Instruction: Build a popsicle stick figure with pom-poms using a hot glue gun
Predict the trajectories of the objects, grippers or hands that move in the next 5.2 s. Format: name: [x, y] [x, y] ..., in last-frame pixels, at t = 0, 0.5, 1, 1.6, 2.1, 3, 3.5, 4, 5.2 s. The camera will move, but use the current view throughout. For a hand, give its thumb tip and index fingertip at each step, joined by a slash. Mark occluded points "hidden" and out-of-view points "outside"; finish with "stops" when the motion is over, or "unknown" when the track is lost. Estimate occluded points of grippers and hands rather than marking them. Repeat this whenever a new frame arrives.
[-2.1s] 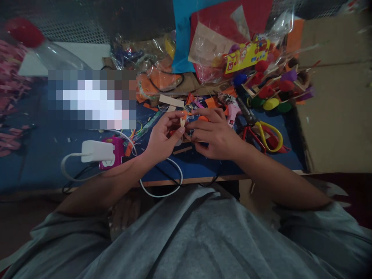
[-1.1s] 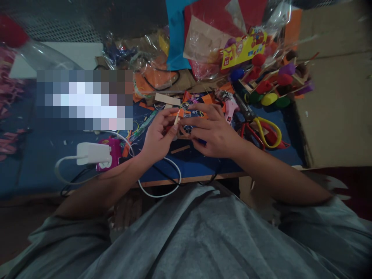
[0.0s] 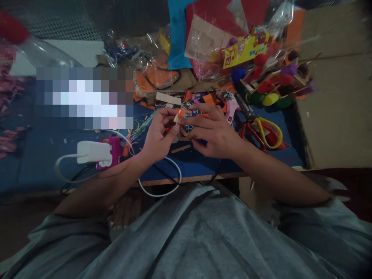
popsicle stick figure with orange, blue and white pieces: [187, 121] [185, 122] [184, 123] [185, 123] [184, 124] [185, 125] [185, 124] [182, 124] [184, 129]
left hand: [183, 126]/[176, 116] [180, 125]/[175, 115] [180, 125]/[174, 114] [182, 126]/[176, 116] [181, 126]/[175, 115] [177, 125]/[172, 115] [177, 126]/[171, 113] [168, 125]/[160, 110] [177, 133]/[165, 115]
right hand: [195, 138]/[187, 140] [190, 136]/[185, 138] [190, 138]/[183, 139] [191, 138]/[184, 139] [189, 139]/[182, 138] [192, 134]/[191, 134] [188, 136]/[187, 133] [186, 135]/[199, 117] [185, 146]/[189, 134]

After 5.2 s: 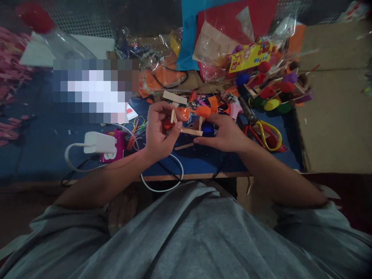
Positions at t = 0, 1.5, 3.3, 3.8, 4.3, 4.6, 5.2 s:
popsicle stick figure with orange, blue and white pieces: [191, 125] [190, 118] [209, 130] [210, 130] [203, 136] [200, 136] [197, 134]
left hand: [185, 127]/[174, 110] [184, 135]/[175, 118] [193, 149]/[184, 131] [195, 147]/[191, 123] [194, 140]/[188, 126] [192, 134]/[188, 127] [193, 132]/[188, 128]
right hand: [191, 142]/[195, 132] [194, 120]/[197, 132] [193, 129]/[194, 126] [195, 130]/[195, 122] [188, 136]/[191, 132] [185, 137]/[190, 132] [189, 132]/[198, 131]

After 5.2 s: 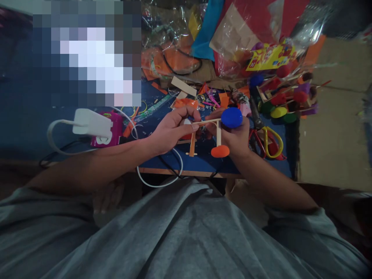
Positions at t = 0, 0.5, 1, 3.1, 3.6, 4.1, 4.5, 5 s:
popsicle stick figure with orange, blue and white pieces: [208, 130] [209, 129] [205, 124] [195, 117] [198, 122] [199, 126] [201, 128] [202, 133]
scissors with red and yellow handles: [260, 129] [260, 129] [260, 129] hidden [277, 148] [241, 152] stops
left hand: [205, 128]/[197, 122] [213, 136]/[197, 128] [206, 131]/[196, 125] [202, 123]/[192, 114] [203, 129]/[195, 117] [204, 132]/[199, 118] [206, 134]/[201, 121] [208, 141]/[204, 128]

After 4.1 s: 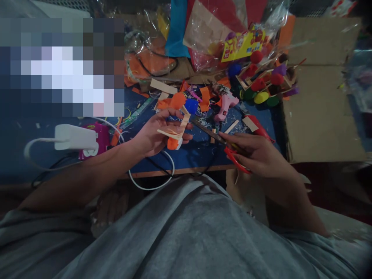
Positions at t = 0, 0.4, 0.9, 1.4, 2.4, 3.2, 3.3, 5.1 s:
popsicle stick figure with orange, blue and white pieces: [180, 125] [182, 126] [184, 130] [184, 131] [183, 127] [183, 129] [184, 129] [192, 139]
scissors with red and yellow handles: [226, 143] [227, 140] [225, 143] [225, 143] hidden [245, 126] stops
left hand: [185, 130]/[180, 117] [186, 131]/[181, 119] [189, 138]/[186, 125] [189, 138]/[186, 126] [189, 135]/[182, 127] [190, 136]/[184, 128] [191, 137]/[185, 129] [190, 142]/[181, 134]

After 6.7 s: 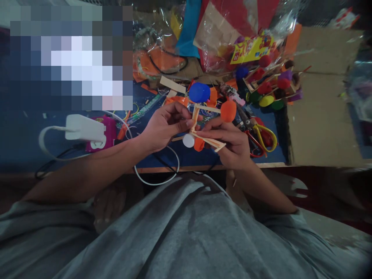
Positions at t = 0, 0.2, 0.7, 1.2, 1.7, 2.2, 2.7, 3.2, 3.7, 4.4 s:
popsicle stick figure with orange, blue and white pieces: [201, 121] [202, 122] [206, 129] [204, 132] [213, 118] [207, 121] [207, 122] [203, 129] [190, 113] [195, 115]
left hand: [199, 125]/[184, 119] [199, 125]/[185, 119] [199, 132]/[187, 124] [200, 134]/[190, 126] [196, 133]/[196, 117] [204, 142]/[198, 122] [202, 142]/[200, 129] [202, 151]/[199, 141] [198, 118]/[193, 117] [199, 129]/[194, 124]
right hand: [205, 142]/[197, 134] [208, 144]/[199, 134] [195, 132]/[200, 126] [195, 123]/[204, 126] [215, 107]/[223, 119] [213, 108]/[217, 121] [209, 110]/[214, 122] [202, 119]/[207, 130] [220, 134]/[215, 129] [204, 133]/[192, 125]

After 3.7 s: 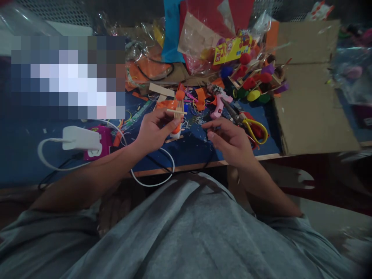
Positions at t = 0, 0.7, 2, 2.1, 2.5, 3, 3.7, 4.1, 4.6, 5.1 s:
popsicle stick figure with orange, blue and white pieces: [177, 115] [183, 116] [186, 118] [186, 118] [186, 119] [183, 119] [186, 123] [189, 126] stops
scissors with red and yellow handles: [241, 121] [241, 121] [241, 121] [240, 121] [241, 121] [241, 136] [236, 129] [237, 136] [233, 141] [228, 141]
left hand: [184, 119]/[181, 119] [188, 129]/[184, 125] [181, 128]/[184, 127] [183, 128]/[184, 127] [184, 126]/[185, 128] [182, 121]/[179, 128] [186, 121]/[185, 128] [191, 131]/[190, 135] [191, 134]/[188, 140] [190, 134]/[186, 139]
right hand: [206, 132]/[202, 128] [195, 133]/[183, 127] [234, 124]/[225, 117] [241, 133]/[237, 118] [245, 134]/[246, 114] [245, 152]/[242, 131] [243, 142]/[235, 122] [245, 148]/[236, 132] [243, 151]/[233, 137] [238, 151]/[227, 138]

